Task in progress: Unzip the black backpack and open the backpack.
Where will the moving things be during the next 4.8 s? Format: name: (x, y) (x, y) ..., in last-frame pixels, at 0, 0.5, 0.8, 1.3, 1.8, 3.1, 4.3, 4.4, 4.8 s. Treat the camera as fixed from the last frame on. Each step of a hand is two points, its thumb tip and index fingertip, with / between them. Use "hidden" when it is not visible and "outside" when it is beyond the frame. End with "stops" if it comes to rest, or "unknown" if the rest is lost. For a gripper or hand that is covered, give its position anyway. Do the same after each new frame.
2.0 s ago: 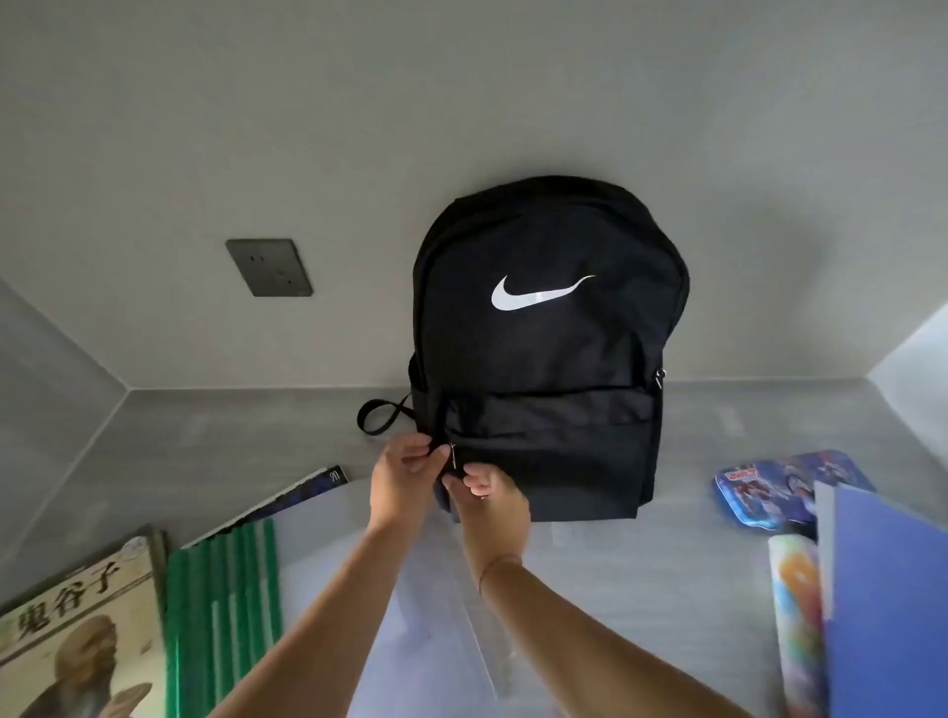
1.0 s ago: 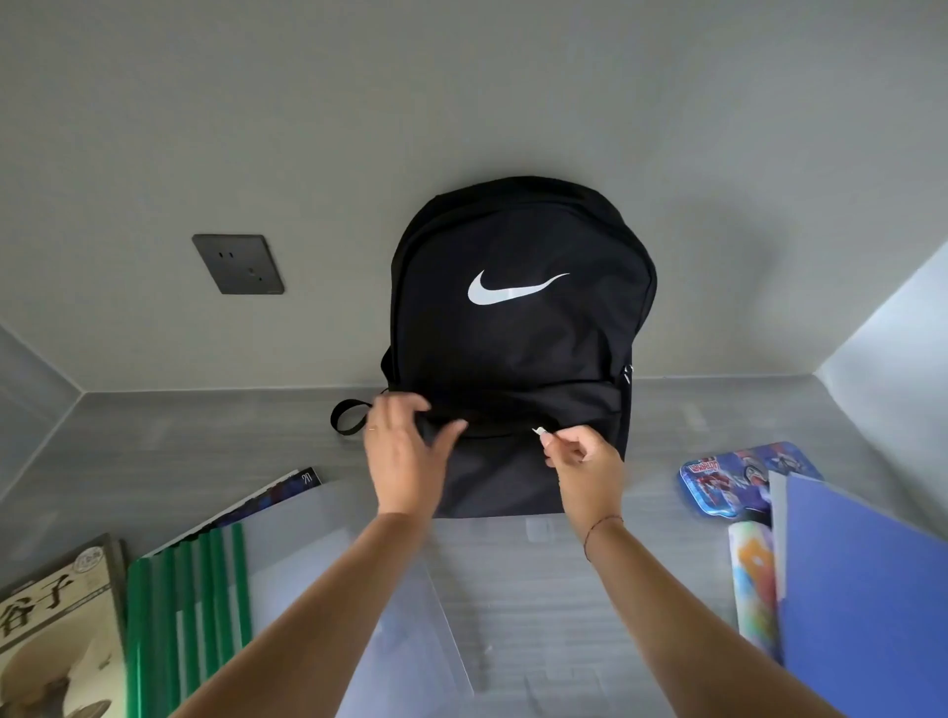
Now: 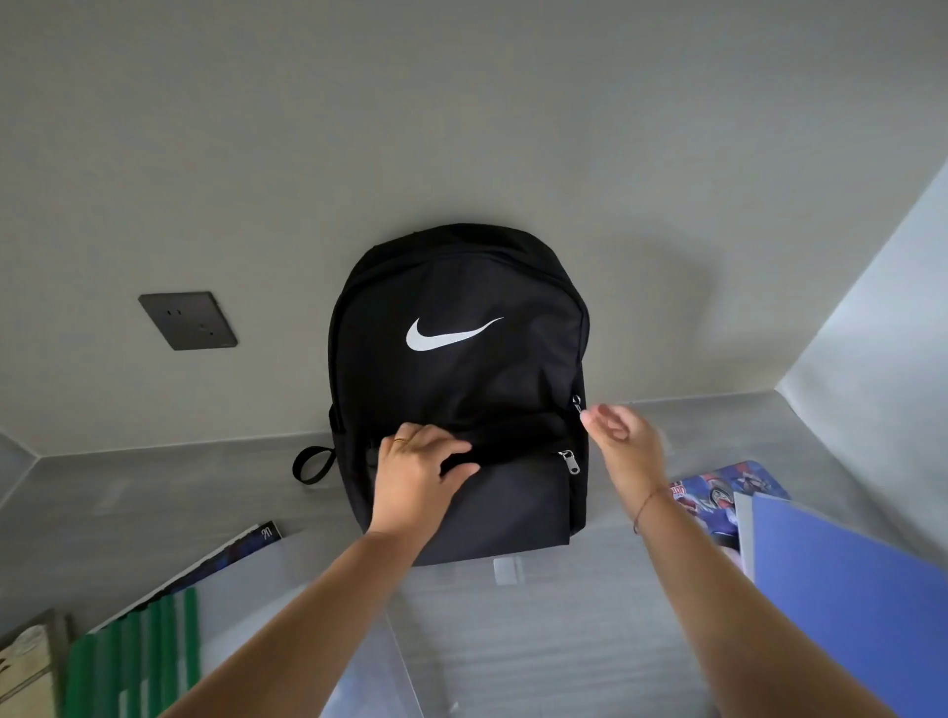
black Nike backpack: (458, 395) (462, 395) (459, 391) (459, 391) (462, 391) (474, 409) (455, 416) stops
left hand: (475, 468)/(467, 451) (562, 419)/(561, 385) (604, 388)/(599, 364) (576, 405)/(584, 395) (602, 378)/(601, 379) (453, 233)/(454, 240) (293, 382)/(298, 393) (295, 409)/(298, 415) (312, 453)/(319, 456)
right hand: (585, 410)/(588, 406) (584, 393)/(586, 399) (598, 382)/(603, 384) (600, 377)/(600, 381) (583, 412)/(578, 395) (544, 293)/(553, 295) (455, 263)/(469, 276) (460, 265)/(474, 277) (467, 270)/(479, 280)

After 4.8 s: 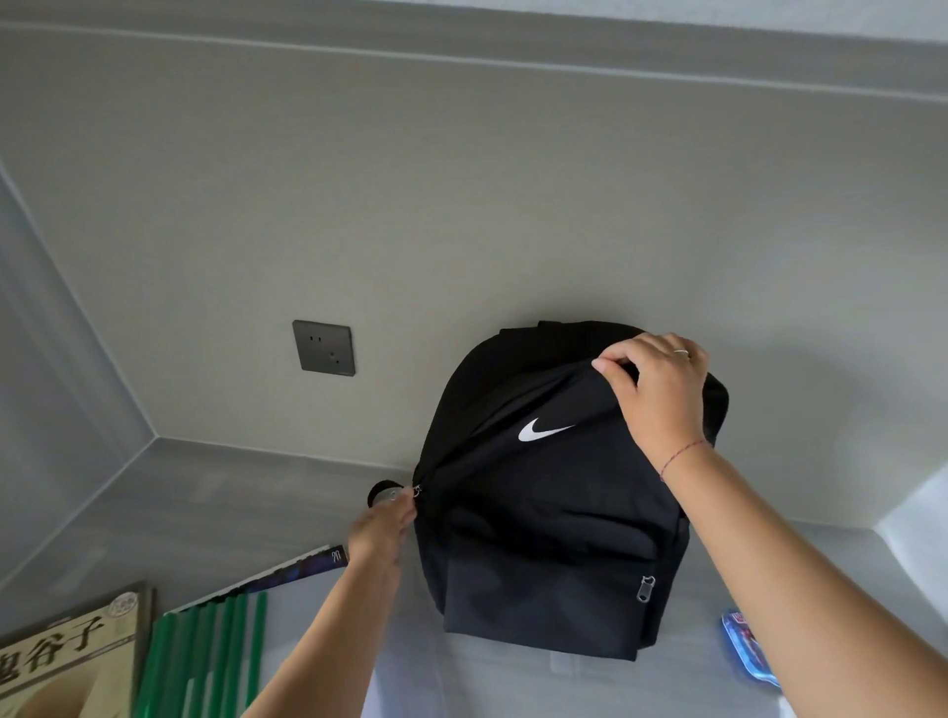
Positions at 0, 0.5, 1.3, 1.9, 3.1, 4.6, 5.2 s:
black Nike backpack: (560, 489) (560, 482) (563, 479) (557, 486) (507, 627) (554, 645) (561, 650)
left hand: (410, 489)/(414, 493) (491, 402)/(485, 381) (504, 390)/(496, 375) (494, 380)/(490, 378) (373, 649)/(362, 669) outside/(525, 703) outside/(534, 716)
right hand: (598, 355)/(606, 365) (638, 387)/(654, 359) (628, 552)/(667, 548) (668, 534)/(679, 547) outside (665, 700)/(680, 702) outside/(612, 696)

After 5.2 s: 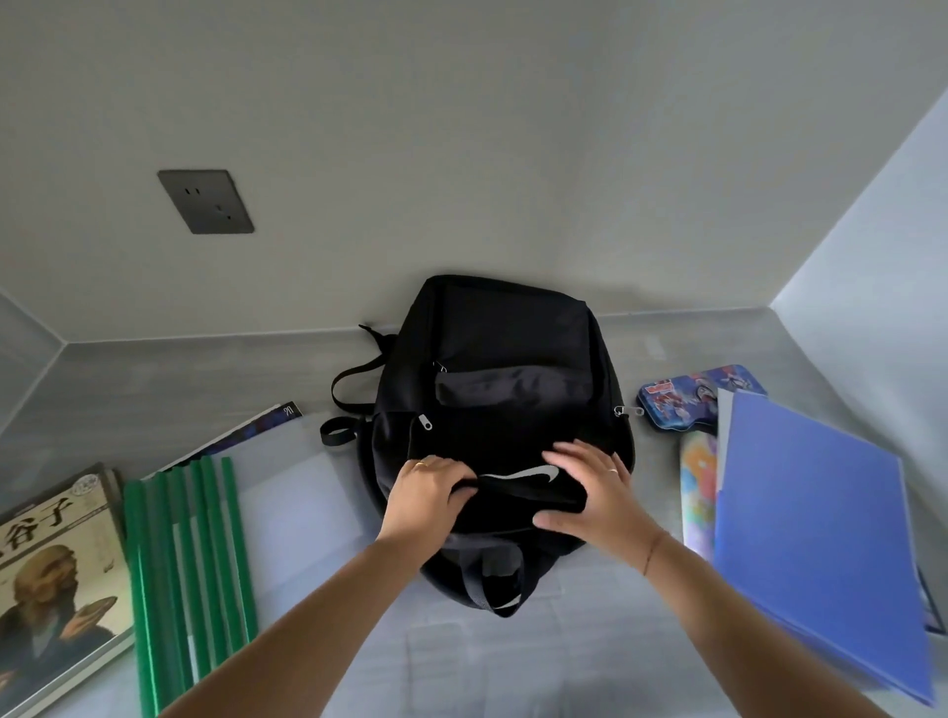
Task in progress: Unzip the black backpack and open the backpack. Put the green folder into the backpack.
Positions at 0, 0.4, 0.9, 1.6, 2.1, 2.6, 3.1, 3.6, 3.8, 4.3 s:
stack of clear folders with green spines: (267, 555) (267, 555) (267, 555) (267, 555) (267, 555) (267, 555) (209, 576) (186, 589) (186, 600) (108, 616)
left hand: (474, 484)/(476, 479) (477, 426)/(473, 405) (424, 345)/(412, 372) (418, 364)/(414, 370) (427, 381)/(416, 378) (258, 508)/(239, 503) (215, 599)/(163, 630) (224, 616)/(187, 631) (232, 617)/(191, 633) (156, 661)/(124, 644)
right hand: (533, 522)/(539, 453) (618, 406)/(612, 401) (606, 409)/(609, 409) (603, 369)/(610, 372) (606, 416)/(624, 396) (338, 513)/(340, 464) (325, 600)/(335, 528) (292, 634)/(289, 555) (277, 656)/(265, 579) (272, 574)/(315, 490)

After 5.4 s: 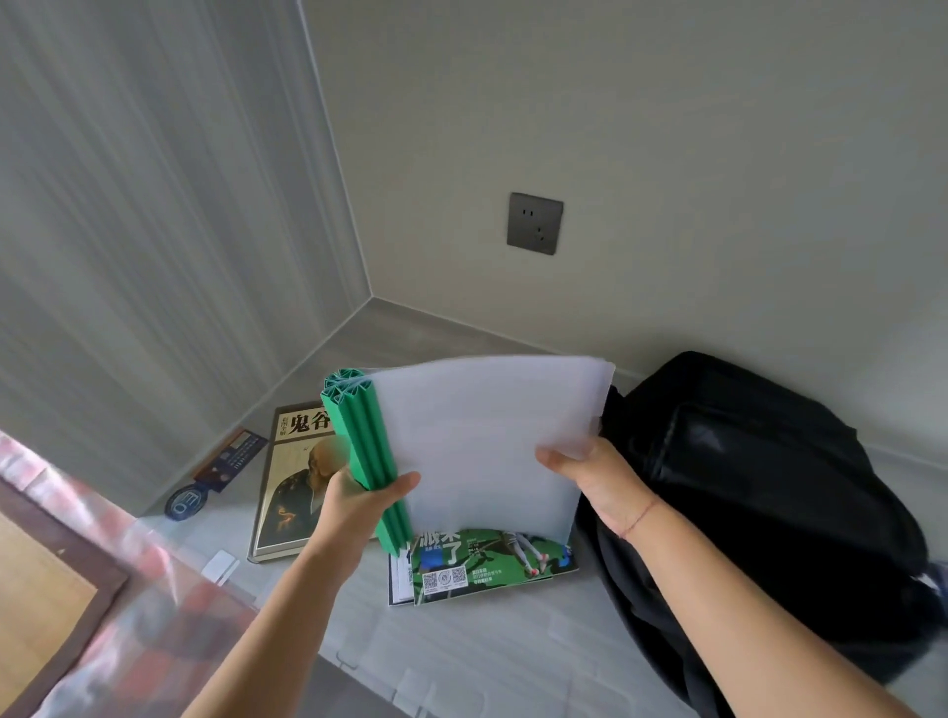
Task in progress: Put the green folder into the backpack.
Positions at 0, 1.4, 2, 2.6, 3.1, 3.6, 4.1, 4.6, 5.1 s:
black Nike backpack: (755, 518) (755, 518) hidden hidden (740, 512) (750, 525) (758, 527) (766, 528) (780, 520)
stack of clear folders with green spines: (467, 452) hidden hidden hidden outside (774, 717) (767, 685) (750, 682) (759, 655)

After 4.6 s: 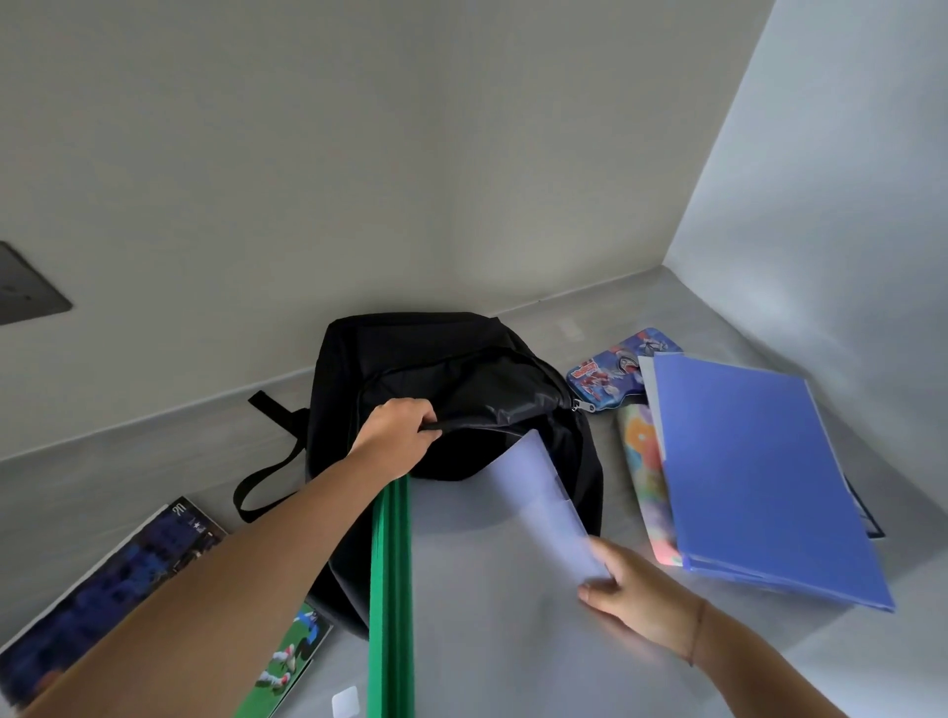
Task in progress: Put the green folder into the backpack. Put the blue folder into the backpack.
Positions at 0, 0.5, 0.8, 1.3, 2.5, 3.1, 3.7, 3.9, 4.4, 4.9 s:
black Nike backpack: (450, 452) (455, 437) (457, 439) (458, 477) (444, 456) stops
stack of clear folders with green spines: (501, 592) (498, 560) (490, 565) (467, 499) (445, 513) stops
blue folders: (755, 471) (755, 471) (755, 471) (755, 471) (755, 471) (751, 472) (804, 418) (745, 381) (498, 409) (510, 409)
left hand: (439, 426)/(433, 428) (449, 437)/(443, 438) (447, 442)/(441, 443) (444, 442)/(440, 441) (561, 451)/(550, 436) (692, 450)/(665, 445) (744, 423)/(744, 401) (672, 396)/(654, 374) (445, 455)/(421, 417) (442, 434)/(431, 420)
right hand: (577, 585)/(566, 553) (553, 517)/(563, 524) (578, 597)/(582, 604) (538, 504)/(542, 509) (660, 471)/(670, 457) (812, 478)/(834, 473) (846, 426)/(835, 407) (800, 407)/(778, 373) (572, 426)/(565, 385) (571, 444)/(569, 416)

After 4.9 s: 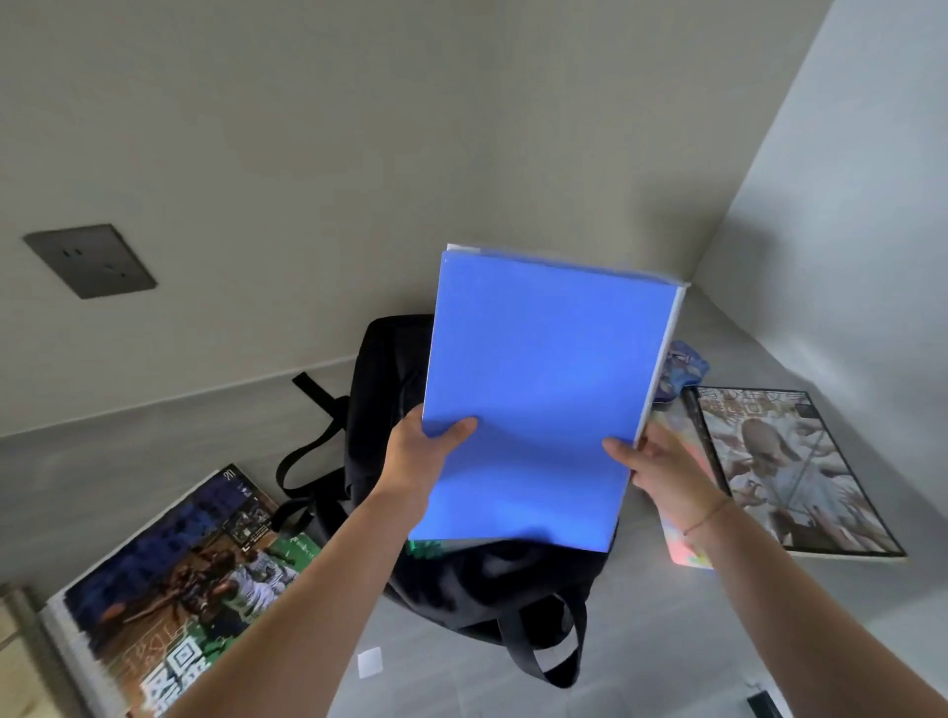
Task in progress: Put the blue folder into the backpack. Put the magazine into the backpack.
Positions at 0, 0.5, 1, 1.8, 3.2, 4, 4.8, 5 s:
black Nike backpack: (452, 560) (452, 560) (469, 445) (474, 440) (482, 460) (477, 461) (470, 456) (470, 456)
blue folders: (541, 400) (574, 537) (561, 617) (533, 592) (497, 492) (488, 472) (504, 475) (504, 475)
left hand: (476, 419)/(467, 406) (457, 462)/(444, 445) (437, 448)/(428, 430) (423, 441)/(437, 428) (450, 431)/(445, 423) (460, 425)/(454, 423) (310, 473)/(303, 469) (218, 553)/(203, 550)
right hand: (596, 437)/(595, 413) (635, 516)/(634, 523) (640, 613)/(612, 588) (599, 547)/(597, 548) (566, 501)/(571, 507) (524, 500)/(519, 503) (428, 482)/(421, 472) (321, 545)/(309, 527)

